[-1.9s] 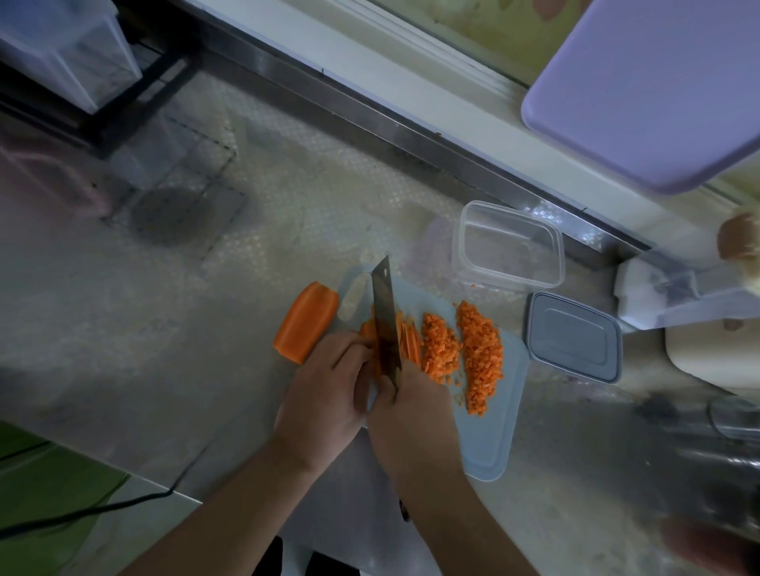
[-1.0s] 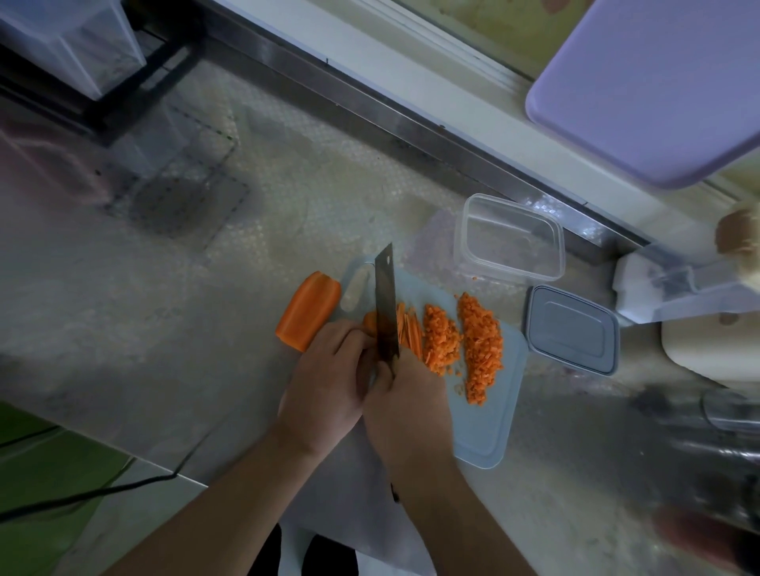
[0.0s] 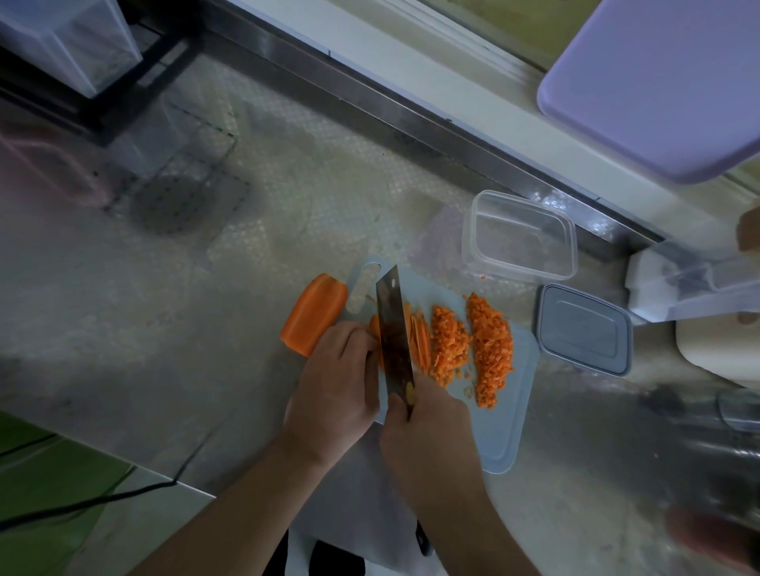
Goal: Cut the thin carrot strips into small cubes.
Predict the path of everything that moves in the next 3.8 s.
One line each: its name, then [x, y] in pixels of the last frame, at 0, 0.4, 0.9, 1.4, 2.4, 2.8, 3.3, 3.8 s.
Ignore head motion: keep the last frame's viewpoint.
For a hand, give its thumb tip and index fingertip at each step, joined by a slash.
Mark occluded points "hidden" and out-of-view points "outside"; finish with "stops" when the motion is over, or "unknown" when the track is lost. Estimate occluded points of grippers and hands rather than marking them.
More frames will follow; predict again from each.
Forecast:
bunch of thin carrot strips: [375, 329] [374, 326] [374, 327] [372, 326] [372, 329] [374, 329] [372, 342] [376, 349]
left hand: [380, 348]/[386, 357] [381, 353]/[380, 360] [370, 363]/[373, 342] [378, 353]/[380, 363] [380, 356]/[381, 361] [376, 353]/[378, 352] [367, 363]/[368, 340] [371, 364]/[378, 350]
right hand: [400, 393]/[391, 396] [385, 383]/[381, 385] [394, 389]/[383, 388] [388, 398]/[378, 396] [387, 394]/[379, 402] [393, 374]/[388, 377] [407, 388]/[403, 403] [406, 396]/[405, 413]

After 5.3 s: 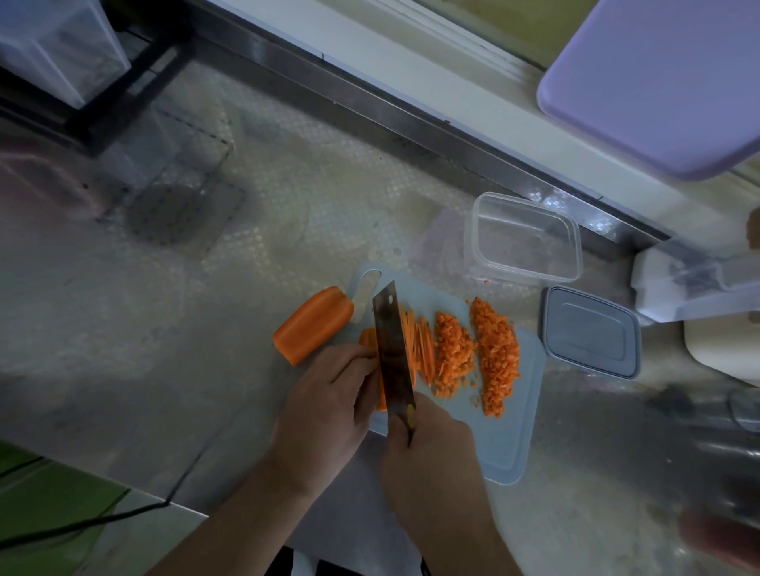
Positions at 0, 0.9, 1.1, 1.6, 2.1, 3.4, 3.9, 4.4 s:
steel cleaver with black handle: [394, 352] [403, 343] [393, 350] [384, 334] [388, 353] [385, 359] [388, 344] [379, 355]
left hand: [377, 376]/[376, 365] [362, 373]/[371, 365] [366, 380]/[369, 371] [365, 383]/[366, 378] [364, 382]/[365, 376] [362, 382]/[363, 378] [362, 383]/[365, 375] [356, 377]/[362, 373]
right hand: [398, 412]/[395, 432] [400, 403]/[395, 417] [397, 414]/[391, 427] [376, 388]/[375, 391] [394, 411]/[387, 419] [391, 420]/[384, 432] [390, 403]/[386, 419] [383, 424]/[375, 431]

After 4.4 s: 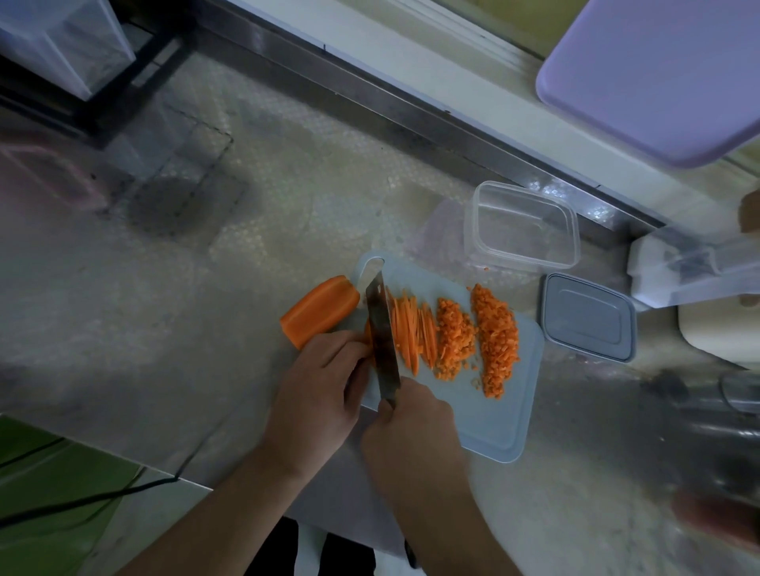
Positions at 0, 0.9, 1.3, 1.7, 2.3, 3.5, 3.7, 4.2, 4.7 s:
steel cleaver with black handle: [384, 338] [384, 340] [382, 328] [491, 326] [511, 331] [485, 337] [491, 337] [494, 330] [503, 325]
bunch of thin carrot strips: [369, 335] [367, 338] [405, 331] [411, 327] [433, 322] [421, 331] [433, 335] [444, 335] [443, 338]
left hand: [361, 361]/[367, 356] [359, 360]/[365, 359] [368, 366]/[373, 359] [409, 340]/[383, 318] [433, 338]/[406, 310] [409, 346]/[413, 315] [433, 344]/[432, 319] [421, 311]/[421, 303] [414, 281]/[421, 267]
right hand: [388, 404]/[381, 411] [386, 399]/[379, 410] [370, 380]/[371, 395] [470, 369]/[469, 388] [500, 378]/[501, 401] [476, 390]/[484, 412] [478, 389]/[489, 414] [483, 385]/[495, 410] [492, 378]/[507, 409]

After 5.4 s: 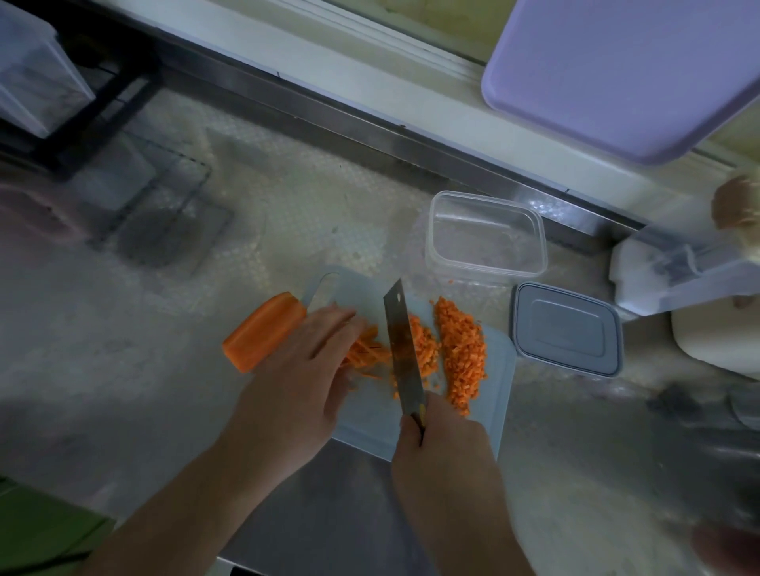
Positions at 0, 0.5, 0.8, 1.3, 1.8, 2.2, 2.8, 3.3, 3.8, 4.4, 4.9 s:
steel cleaver with black handle: [404, 350] [409, 347] [400, 347] [392, 333] [386, 325] [379, 325] [376, 337] [379, 335] [382, 331] [373, 328] [367, 334]
left hand: [349, 371]/[360, 324] [371, 372]/[373, 352] [364, 369]/[368, 355] [363, 368]/[364, 362] [362, 367]/[364, 361] [360, 366]/[364, 362] [358, 364]/[362, 358] [358, 363]/[357, 362] [354, 366]/[354, 366] stops
right hand: [408, 407]/[413, 424] [412, 404]/[420, 428] [408, 406]/[418, 430] [401, 393]/[408, 412] [393, 386]/[397, 407] [385, 385]/[384, 395] [388, 396]/[390, 406] [386, 396]/[391, 417] [388, 387]/[390, 406] [375, 384]/[373, 397] [380, 394]/[384, 413]

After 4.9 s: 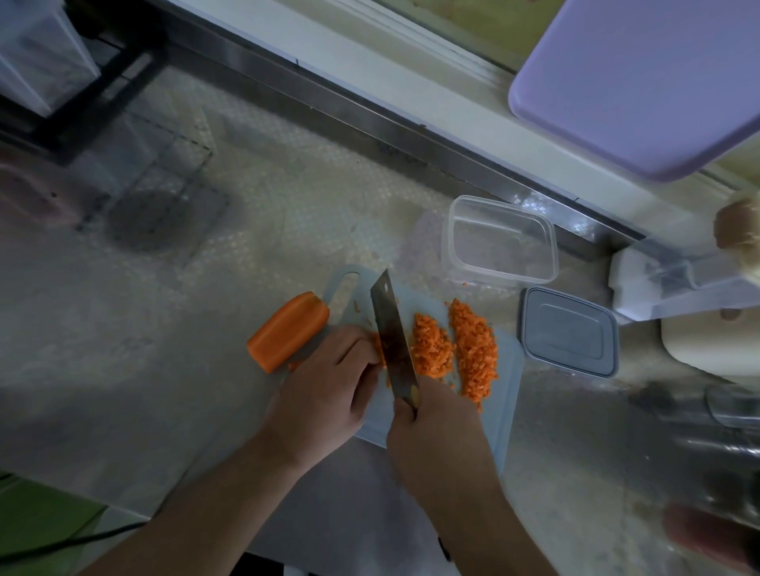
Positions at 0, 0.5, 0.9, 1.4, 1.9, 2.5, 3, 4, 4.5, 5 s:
bunch of thin carrot strips: [376, 348] [370, 363] [376, 355] [374, 354] [374, 367] [370, 368] [370, 365] stops
left hand: [374, 364]/[375, 366] [380, 367]/[380, 362] [366, 361]/[372, 365] [366, 363]/[368, 371] [367, 351]/[374, 351] [357, 377]/[369, 358] stops
right hand: [405, 395]/[411, 414] [408, 390]/[403, 405] [402, 396]/[407, 420] [389, 404]/[387, 410] [400, 399]/[405, 422] [395, 402]/[402, 424] [390, 403]/[390, 414] [384, 400]/[384, 411] [389, 396]/[394, 419] [391, 399]/[390, 418]

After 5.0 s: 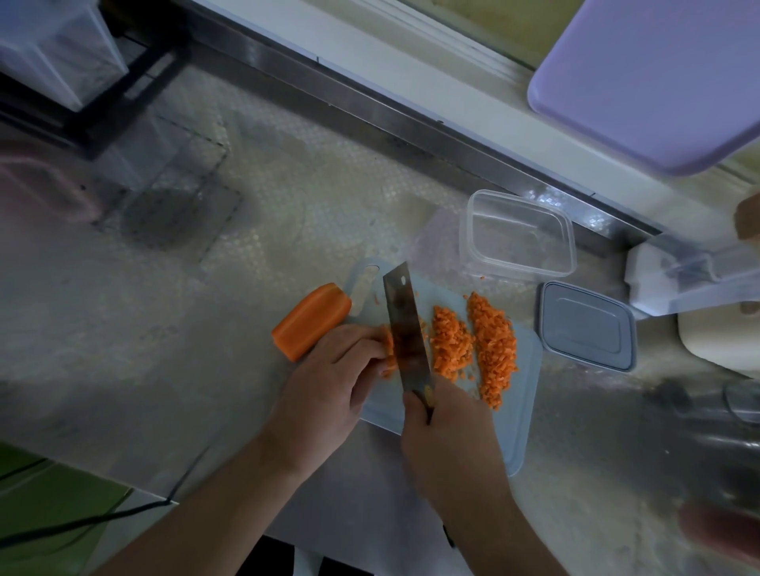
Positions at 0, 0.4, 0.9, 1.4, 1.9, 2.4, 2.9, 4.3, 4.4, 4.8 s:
steel cleaver with black handle: [407, 333] [413, 330] [399, 334] [409, 329] [392, 331] [399, 331] [386, 329] [392, 334] [389, 336] [378, 343]
bunch of thin carrot strips: [387, 352] [388, 352] [382, 352] [384, 352] [378, 351] [378, 355] [371, 353] [369, 355] [366, 355] [360, 359]
left hand: [382, 364]/[387, 354] [381, 366]/[379, 351] [375, 364]/[380, 360] [378, 359]/[374, 359] [370, 360]/[371, 363] [368, 360]/[375, 359] [363, 356]/[373, 358] [357, 372]/[364, 358] [355, 372]/[362, 356] [351, 371]/[361, 368]
right hand: [414, 388]/[413, 407] [419, 387]/[424, 411] [405, 391]/[412, 405] [412, 386]/[415, 410] [401, 398]/[401, 404] [406, 390]/[403, 409] [389, 395]/[388, 399] [397, 392]/[396, 412] [394, 396]/[392, 416] [382, 411]/[377, 421]

